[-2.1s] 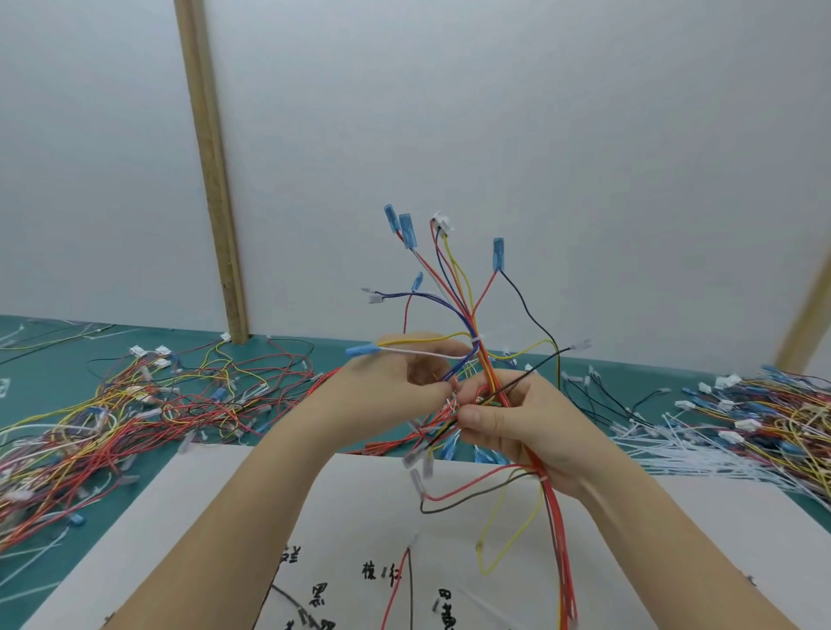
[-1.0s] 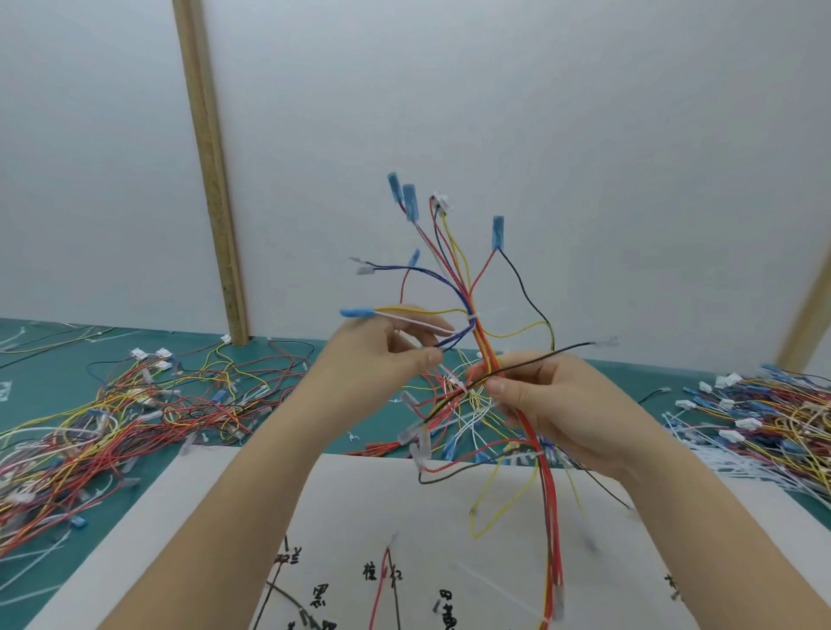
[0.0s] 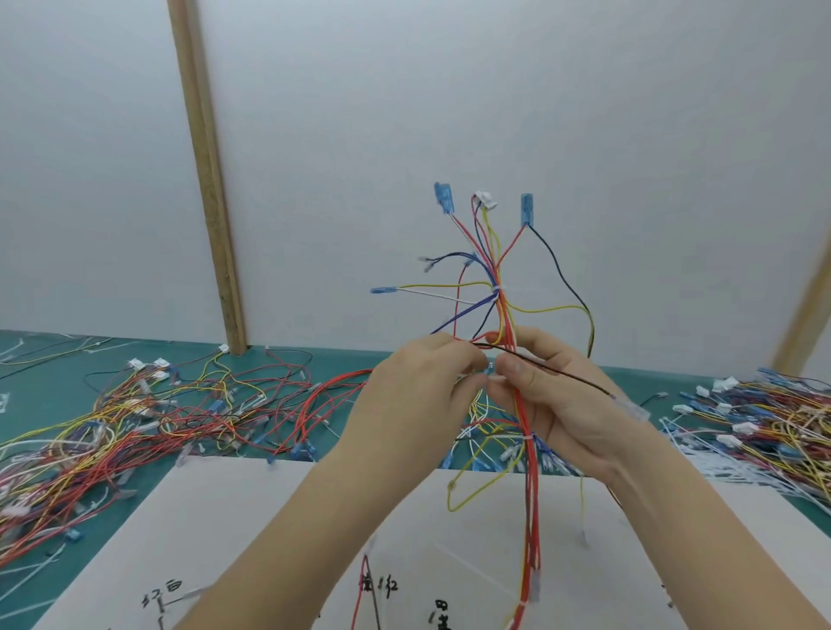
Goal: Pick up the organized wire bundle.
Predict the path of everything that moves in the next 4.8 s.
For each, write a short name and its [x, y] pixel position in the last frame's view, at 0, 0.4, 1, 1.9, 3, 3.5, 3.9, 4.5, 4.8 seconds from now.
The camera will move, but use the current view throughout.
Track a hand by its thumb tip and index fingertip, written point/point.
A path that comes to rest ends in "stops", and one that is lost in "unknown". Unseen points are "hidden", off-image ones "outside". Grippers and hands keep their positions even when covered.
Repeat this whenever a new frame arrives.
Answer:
multicolored tied wire bundle: [512, 356] [517, 373] [506, 376] [515, 353] [525, 358] [522, 358] [539, 344] [561, 336] [556, 343]
left hand: [486, 363]/[489, 355] [488, 360]/[483, 360] [479, 359]/[472, 372] [463, 426]/[479, 423] [475, 401]/[477, 424] [467, 397]/[468, 414] [446, 354]/[474, 386] [490, 541]/[515, 545] [485, 525]/[510, 543]
right hand: [498, 367]/[482, 340] [497, 392]/[474, 340] [482, 397]/[467, 348] [502, 359]/[497, 322] [485, 359]/[499, 290] [476, 362]/[493, 289] [490, 343]/[513, 272] [518, 332]/[540, 267] [517, 334]/[531, 275]

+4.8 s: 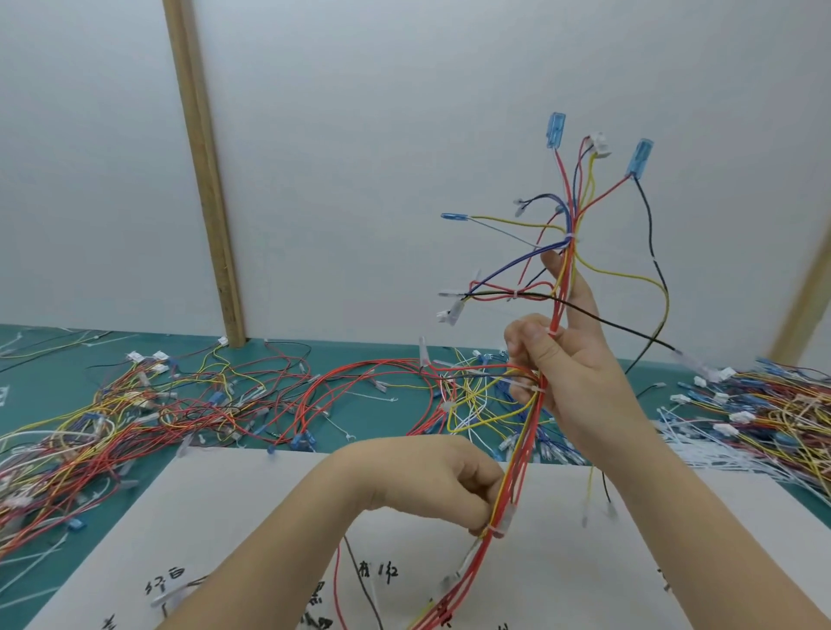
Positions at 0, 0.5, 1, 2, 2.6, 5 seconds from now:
multicolored tied wire bundle: [554, 331] [544, 336] [506, 369] [604, 355] [627, 354] [457, 392]
left hand: [484, 512]/[509, 529] [499, 477]/[533, 473] [423, 315]/[471, 296] [495, 596]/[538, 528] [386, 407]/[407, 400] unknown
right hand: [516, 324]/[529, 264] [506, 319]/[494, 290] [466, 371]/[448, 388] [583, 298]/[585, 304] [598, 310]/[601, 331] [428, 394]/[426, 391]

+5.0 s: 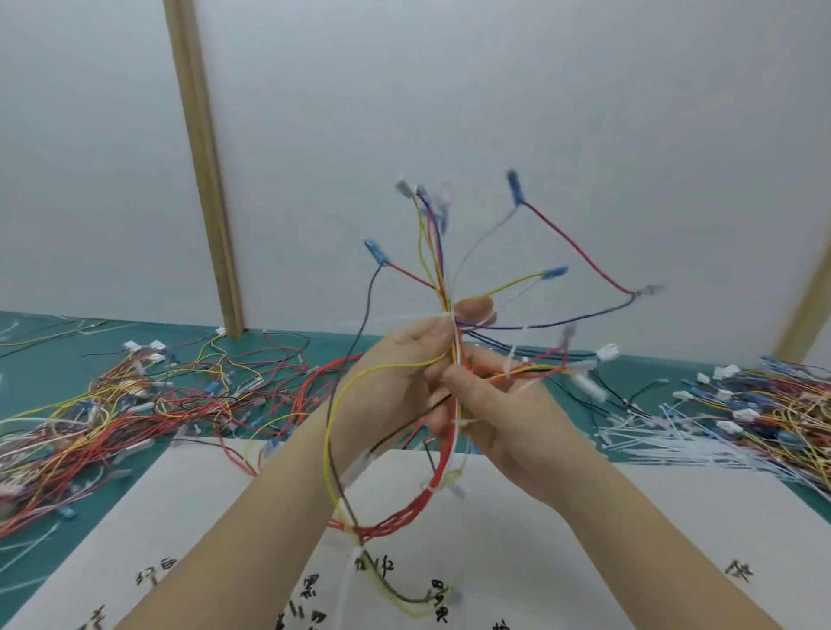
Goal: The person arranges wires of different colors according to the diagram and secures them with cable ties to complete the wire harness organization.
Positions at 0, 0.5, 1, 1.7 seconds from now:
multicolored tied wire bundle: [457, 383] [601, 322] [624, 327] [617, 356]
right hand: [428, 385]/[425, 382] [607, 270]/[589, 277] [622, 268]/[622, 285] [597, 318]/[589, 319]

